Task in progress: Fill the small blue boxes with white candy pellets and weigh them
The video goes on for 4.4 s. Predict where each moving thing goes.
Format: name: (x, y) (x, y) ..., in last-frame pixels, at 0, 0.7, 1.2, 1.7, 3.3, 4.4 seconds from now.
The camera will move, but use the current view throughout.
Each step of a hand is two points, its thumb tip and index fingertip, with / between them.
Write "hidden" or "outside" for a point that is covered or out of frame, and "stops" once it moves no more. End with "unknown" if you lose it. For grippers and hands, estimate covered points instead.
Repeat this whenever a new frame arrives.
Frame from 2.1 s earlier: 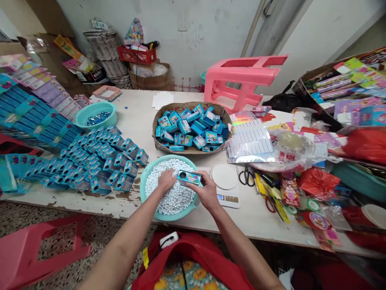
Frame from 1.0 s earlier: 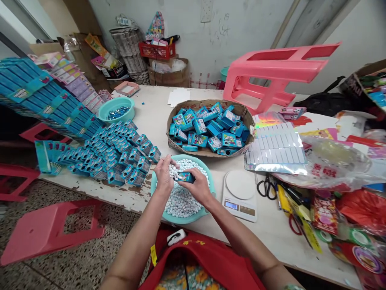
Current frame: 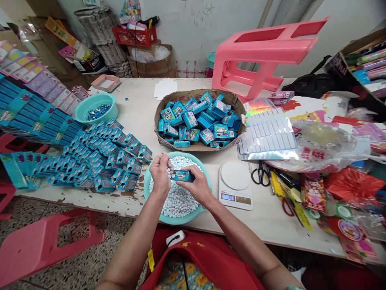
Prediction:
small blue candy box: (182, 176) (194, 177) (244, 173) (238, 174) stops
left hand: (167, 154)/(170, 161) (170, 154)/(170, 160) (188, 171)/(182, 166) (181, 167)/(177, 166) (159, 164)/(163, 170) (170, 161)/(171, 165)
right hand: (177, 182)/(180, 172) (193, 181)/(197, 170) (244, 174)/(254, 170) (212, 134)/(221, 124) unknown

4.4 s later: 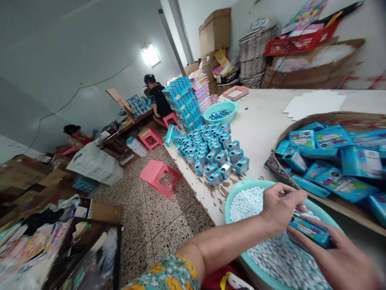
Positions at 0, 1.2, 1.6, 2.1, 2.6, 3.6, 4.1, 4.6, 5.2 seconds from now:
small blue candy box: (309, 231) (322, 234) (312, 224) (322, 226) (319, 229) hidden hidden outside outside
left hand: (309, 196)/(302, 200) (301, 198)/(294, 203) (306, 190)/(301, 198) (310, 192)/(304, 201) (314, 194)/(306, 200) (305, 199)/(302, 205) (301, 225)/(294, 219) (303, 235)/(297, 224) (305, 225)/(302, 224)
right hand: (292, 227)/(301, 220) (304, 237)/(322, 235) (290, 222)/(303, 218) (294, 224)/(307, 219) (294, 225)/(307, 220) unknown

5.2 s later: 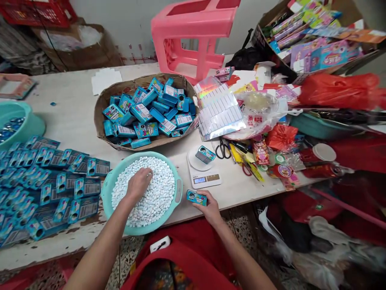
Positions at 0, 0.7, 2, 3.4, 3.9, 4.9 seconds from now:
small blue candy box: (205, 155) (197, 155) (94, 190) stops
small blue candy box: (197, 198) (190, 199) (194, 190) (159, 171) (205, 154) (203, 158)
small blue candy box: hidden (92, 124) (92, 124) (92, 124) (129, 102) (105, 240)
left hand: (151, 174)/(152, 174) (140, 171)/(142, 167) (129, 183)/(127, 179) (130, 150)/(128, 146) (140, 124)/(135, 125) (162, 205)/(164, 191)
right hand: (195, 204)/(198, 195) (194, 162)/(199, 153) (194, 194)/(199, 185) (158, 176)/(162, 164) (205, 155)/(210, 149) (165, 225)/(154, 190)

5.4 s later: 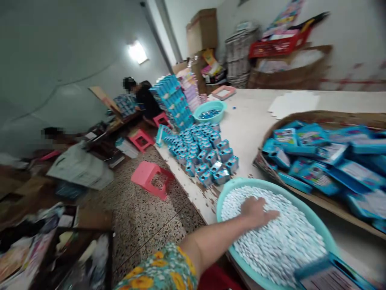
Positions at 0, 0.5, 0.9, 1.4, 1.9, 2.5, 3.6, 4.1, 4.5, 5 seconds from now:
small blue candy box: (327, 274) (316, 248) (300, 234) (301, 229) (301, 227) (295, 220) (299, 230) (300, 228) (302, 232) (303, 229)
left hand: (278, 214)/(268, 207) (282, 201)/(278, 201) (295, 193)/(288, 197) (292, 188)/(288, 194) (294, 188)/(291, 194) (284, 179)/(287, 185) (291, 192)/(290, 196) (299, 190)/(295, 198) (301, 191)/(297, 198) (310, 193)/(303, 202)

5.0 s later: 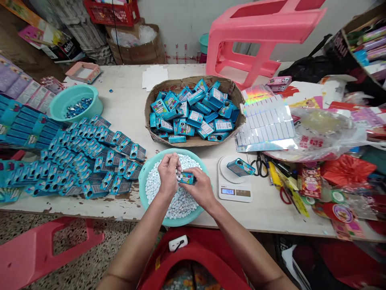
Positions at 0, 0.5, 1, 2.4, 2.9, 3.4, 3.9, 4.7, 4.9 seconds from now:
small blue candy box: (241, 168) (241, 168) (241, 168) (247, 166) (239, 187) (209, 184) (186, 187) (217, 178) (236, 171)
small blue candy box: (186, 178) (186, 180) (192, 176) (234, 209) (227, 209) stops
left hand: (175, 154)/(176, 162) (173, 155)/(175, 163) (183, 164)/(184, 160) (246, 168)/(250, 160) (241, 186)/(242, 176) (179, 173)/(176, 177) (165, 160)/(167, 173) (179, 167)/(177, 169) (182, 173)/(180, 169)
right hand: (181, 183)/(183, 172) (181, 184)/(184, 174) (188, 183)/(192, 171) (231, 213)/(236, 206) (235, 193)/(242, 180) (205, 190)/(210, 180) (180, 194)/(184, 182) (216, 183)/(222, 173) (234, 174)/(241, 169)

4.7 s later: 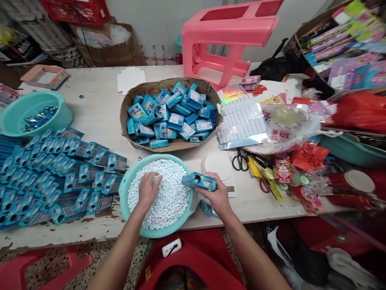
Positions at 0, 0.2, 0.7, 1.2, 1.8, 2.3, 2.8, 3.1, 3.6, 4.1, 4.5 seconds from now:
small blue candy box: (200, 181) (219, 171) (220, 170) (220, 170) (211, 167) (99, 220) (107, 207) stops
small blue candy box: (209, 209) (209, 209) (209, 209) (209, 209) (209, 209) (211, 210) (221, 172) (221, 169) (221, 169) (221, 169) (215, 171)
left hand: (161, 176)/(160, 177) (166, 180)/(164, 176) (164, 182)/(164, 182) (158, 179)/(158, 178) (178, 184)/(178, 168) (106, 216)/(94, 217) (112, 210)/(102, 201) (143, 195)/(139, 186) (170, 185)/(167, 181) (167, 185)/(166, 185) (171, 179)/(171, 179)
right hand: (198, 188)/(203, 177) (216, 174)/(222, 169) (241, 180)/(243, 176) (241, 184)/(241, 181) (207, 176)/(211, 166) (211, 217)/(214, 200) (219, 174)/(223, 169) (221, 175)/(228, 163) (244, 185)/(246, 180) (223, 177)/(231, 166) (216, 177)/(219, 169)

